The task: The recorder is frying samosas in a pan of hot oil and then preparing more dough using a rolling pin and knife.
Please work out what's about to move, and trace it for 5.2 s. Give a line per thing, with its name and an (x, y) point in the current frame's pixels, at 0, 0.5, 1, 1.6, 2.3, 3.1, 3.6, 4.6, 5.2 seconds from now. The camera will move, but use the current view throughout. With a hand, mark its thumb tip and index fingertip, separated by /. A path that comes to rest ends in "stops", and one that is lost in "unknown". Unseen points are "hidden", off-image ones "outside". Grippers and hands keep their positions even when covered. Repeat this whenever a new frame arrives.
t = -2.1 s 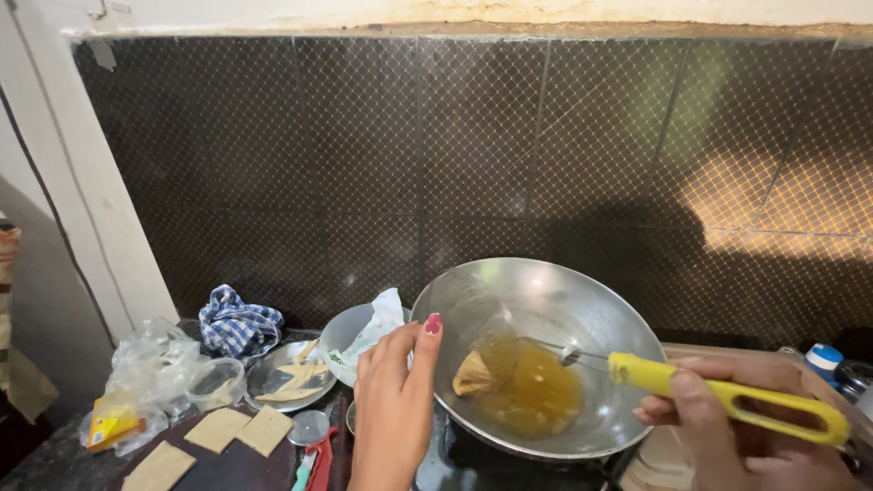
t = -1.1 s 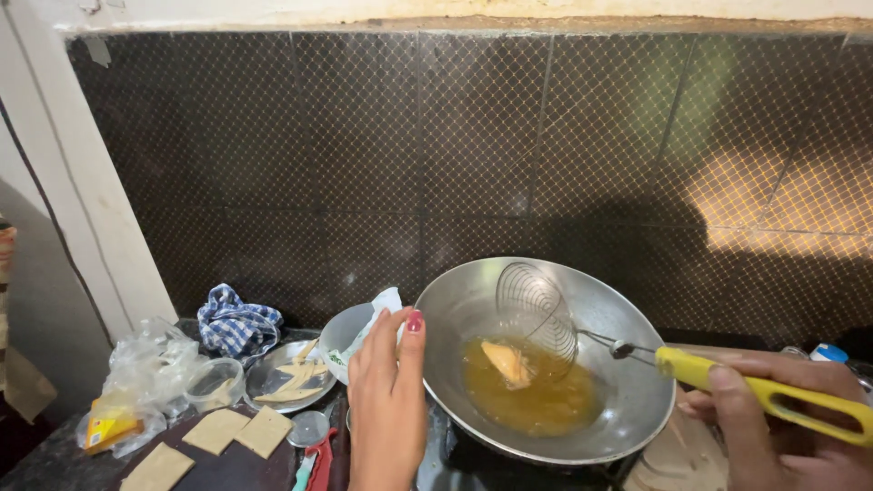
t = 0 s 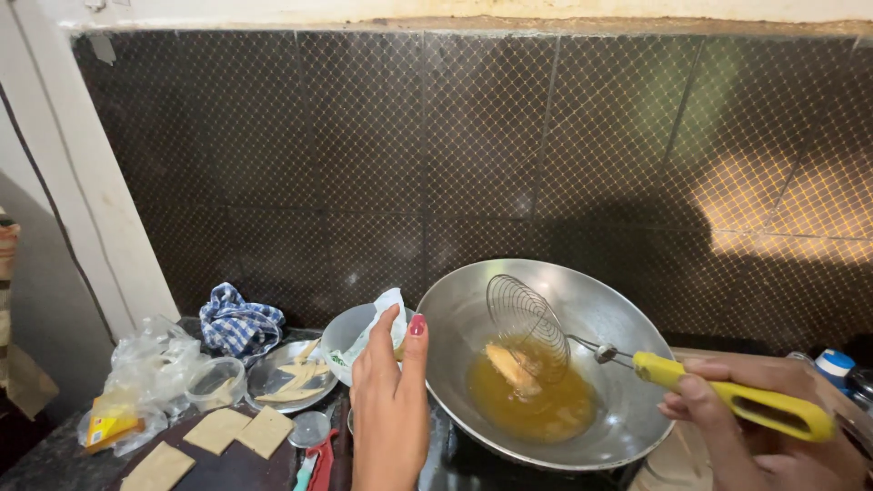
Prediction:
wire skimmer with yellow handle: (606, 353) (595, 361) (606, 354) (630, 351) (647, 392) (662, 397) (672, 432) (654, 411) (676, 392)
golden samosa: (511, 368) (511, 368) (512, 367) (500, 369) (504, 377) (502, 384) (511, 382) (504, 380) (505, 376)
left hand: (415, 327)/(391, 309) (416, 324)/(391, 306) (415, 324)/(390, 304) (407, 318)/(391, 299) (396, 305)/(397, 294) (390, 298)/(394, 295) stops
right hand: (700, 377)/(707, 358) (676, 381)/(681, 376) (695, 366)/(698, 357) (687, 370)/(690, 343) (726, 423)/(701, 385) (768, 453)/(721, 398) (762, 473)/(727, 431) (752, 464)/(709, 408) (810, 481)/(735, 384)

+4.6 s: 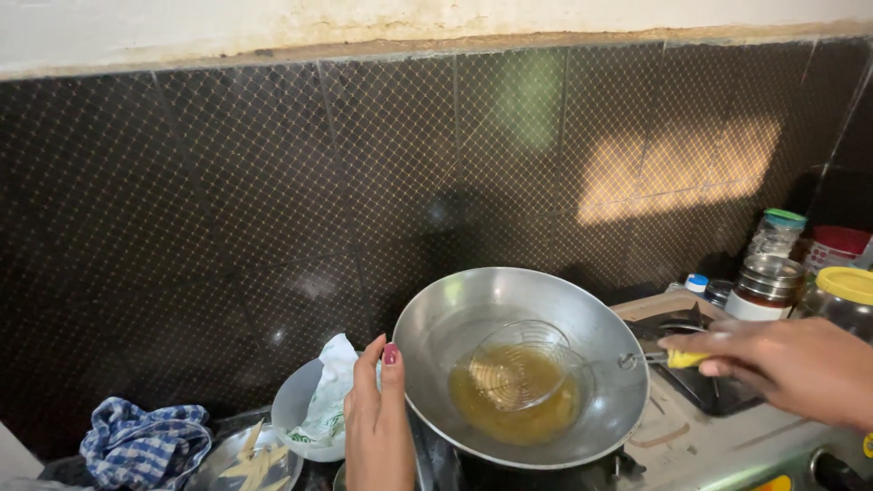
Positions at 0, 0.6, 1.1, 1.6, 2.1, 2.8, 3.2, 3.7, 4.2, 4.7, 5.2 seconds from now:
wire skimmer with yellow handle: (628, 361) (640, 340) (619, 342) (610, 357) (621, 350) (619, 344) (625, 347) (623, 358) (633, 374) (653, 382) (658, 367)
golden samosa: (495, 382) (497, 378) (471, 387) (469, 389) (492, 378) (503, 371) (511, 373) (508, 374) (509, 378) stops
left hand: (389, 348)/(378, 339) (390, 344)/(385, 343) (386, 349)/(384, 339) (388, 344)/(383, 341) (386, 345)/(383, 344) (385, 352)/(383, 349) (386, 356)/(385, 352) (387, 356)/(386, 351) (388, 358)/(390, 350) stops
right hand: (710, 375)/(665, 344) (750, 372)/(680, 319) (714, 377)/(662, 325) (724, 392)/(659, 340) (774, 386)/(666, 331) (754, 386)/(672, 325) (761, 383)/(679, 330) (754, 392)/(675, 343) (779, 417)/(694, 355) (794, 426)/(718, 366) (793, 409)/(717, 351)

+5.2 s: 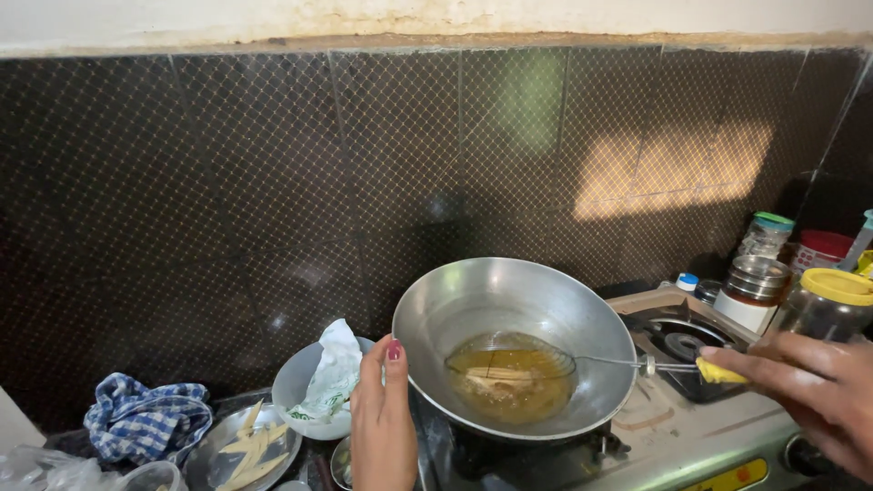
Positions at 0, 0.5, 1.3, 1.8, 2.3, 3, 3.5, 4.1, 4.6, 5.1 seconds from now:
wire skimmer with yellow handle: (644, 364) (645, 374) (642, 371) (639, 365) (635, 377) (638, 370) (639, 353) (624, 334) (616, 322) (629, 350)
golden samosa: (498, 378) (499, 375) (497, 374) (491, 375) (493, 371) (495, 367) (498, 356) (488, 353) (492, 353) (496, 360)
right hand: (770, 405)/(701, 349) (770, 409)/(704, 360) (773, 416)/(699, 359) (779, 420)/(695, 355) (782, 435)/(692, 365) (775, 418)/(698, 357) (756, 391)/(688, 338) (751, 374)/(674, 323) (732, 383)/(668, 314) (749, 385)/(679, 332)

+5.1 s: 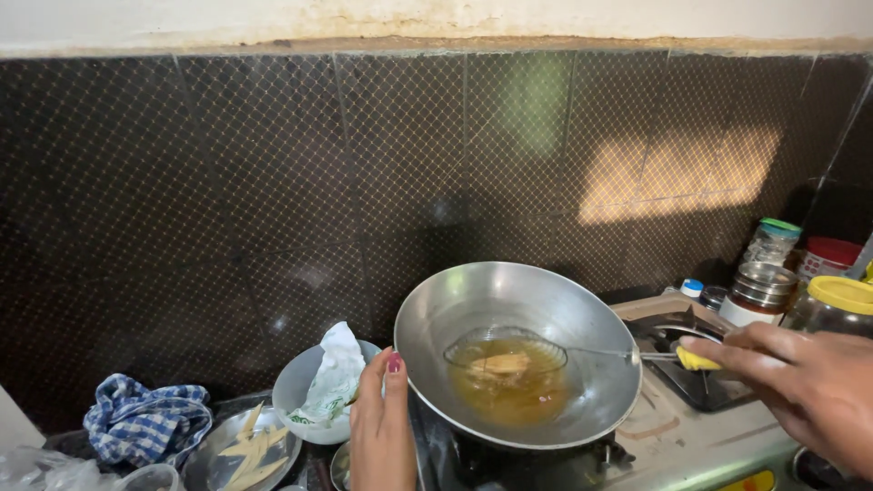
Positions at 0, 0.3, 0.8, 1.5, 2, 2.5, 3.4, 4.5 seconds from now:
wire skimmer with yellow handle: (633, 356) (640, 367) (625, 337) (598, 312) (606, 304) (611, 322) (627, 342) (622, 344)
golden samosa: (499, 366) (499, 365) (497, 350) (494, 336) (496, 340) (496, 340) (501, 371) (478, 390)
right hand: (755, 393)/(684, 339) (758, 398)/(688, 351) (755, 385)/(677, 325) (698, 339)/(634, 294) (712, 340)/(648, 290) (721, 359)/(653, 307) (739, 382)/(676, 322) (718, 385)/(684, 340)

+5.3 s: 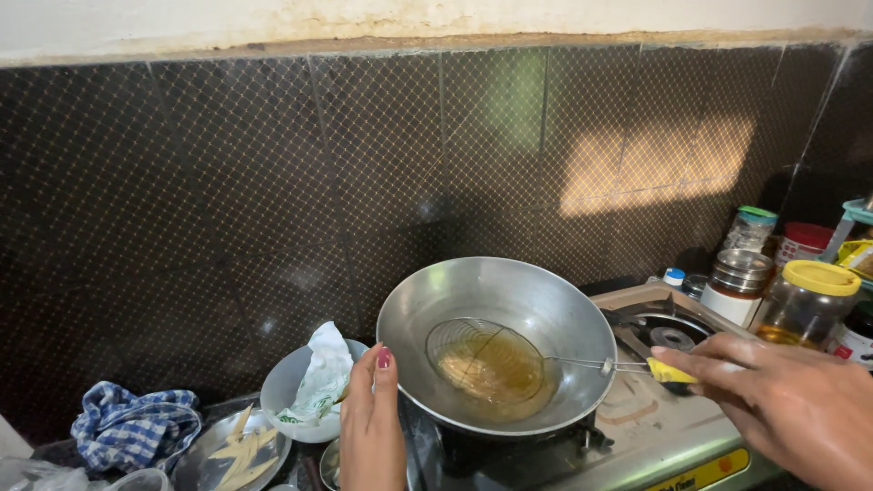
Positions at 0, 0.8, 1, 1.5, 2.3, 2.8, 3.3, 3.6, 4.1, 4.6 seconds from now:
wire skimmer with yellow handle: (607, 366) (626, 331) (627, 335) (607, 334) (632, 346) (614, 313) (604, 318) (590, 336) (575, 354) (590, 340)
left hand: (379, 355)/(378, 353) (382, 361)/(382, 352) (383, 362)/(386, 358) (477, 424)/(471, 429) outside (379, 445)/(400, 448) (381, 427)/(372, 401) (397, 430)/(377, 403) (399, 436)/(379, 413) (412, 450)/(395, 420)
right hand: (704, 401)/(657, 354) (710, 378)/(684, 335) (713, 378)/(692, 341) (681, 391)/(685, 363) (711, 411)/(707, 380) (747, 371)/(702, 342) (708, 366)/(686, 346) (703, 389)/(683, 364) (680, 410)/(664, 383) (693, 398)/(679, 371)

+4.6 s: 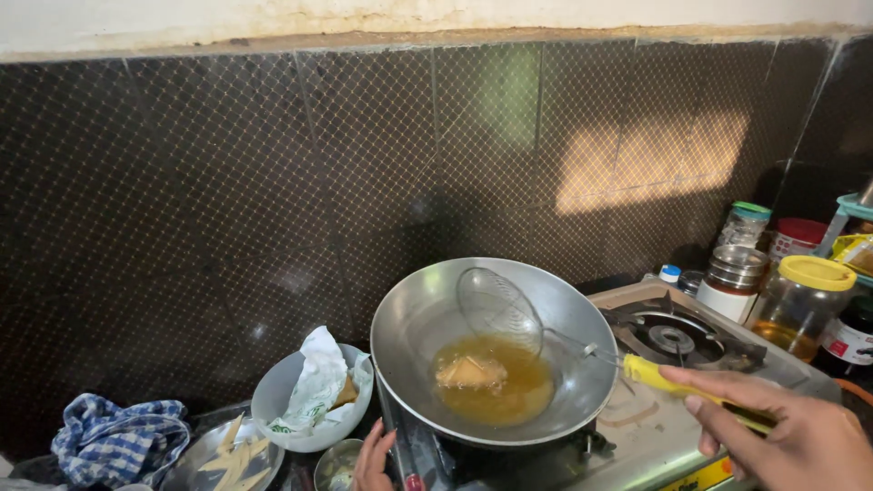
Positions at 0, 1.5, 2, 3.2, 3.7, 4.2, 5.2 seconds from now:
wire skimmer with yellow handle: (589, 351) (573, 388) (596, 369) (599, 383) (564, 387) (565, 396) (571, 411)
golden samosa: (469, 374) (463, 384) (462, 386) (463, 382) (438, 382) (411, 388) (470, 365)
right hand: (695, 410)/(680, 381) (713, 432)/(693, 415) (729, 423)/(703, 401) (716, 430)/(695, 410) (675, 433)/(661, 416) (694, 434)/(673, 418) (703, 444)/(679, 434)

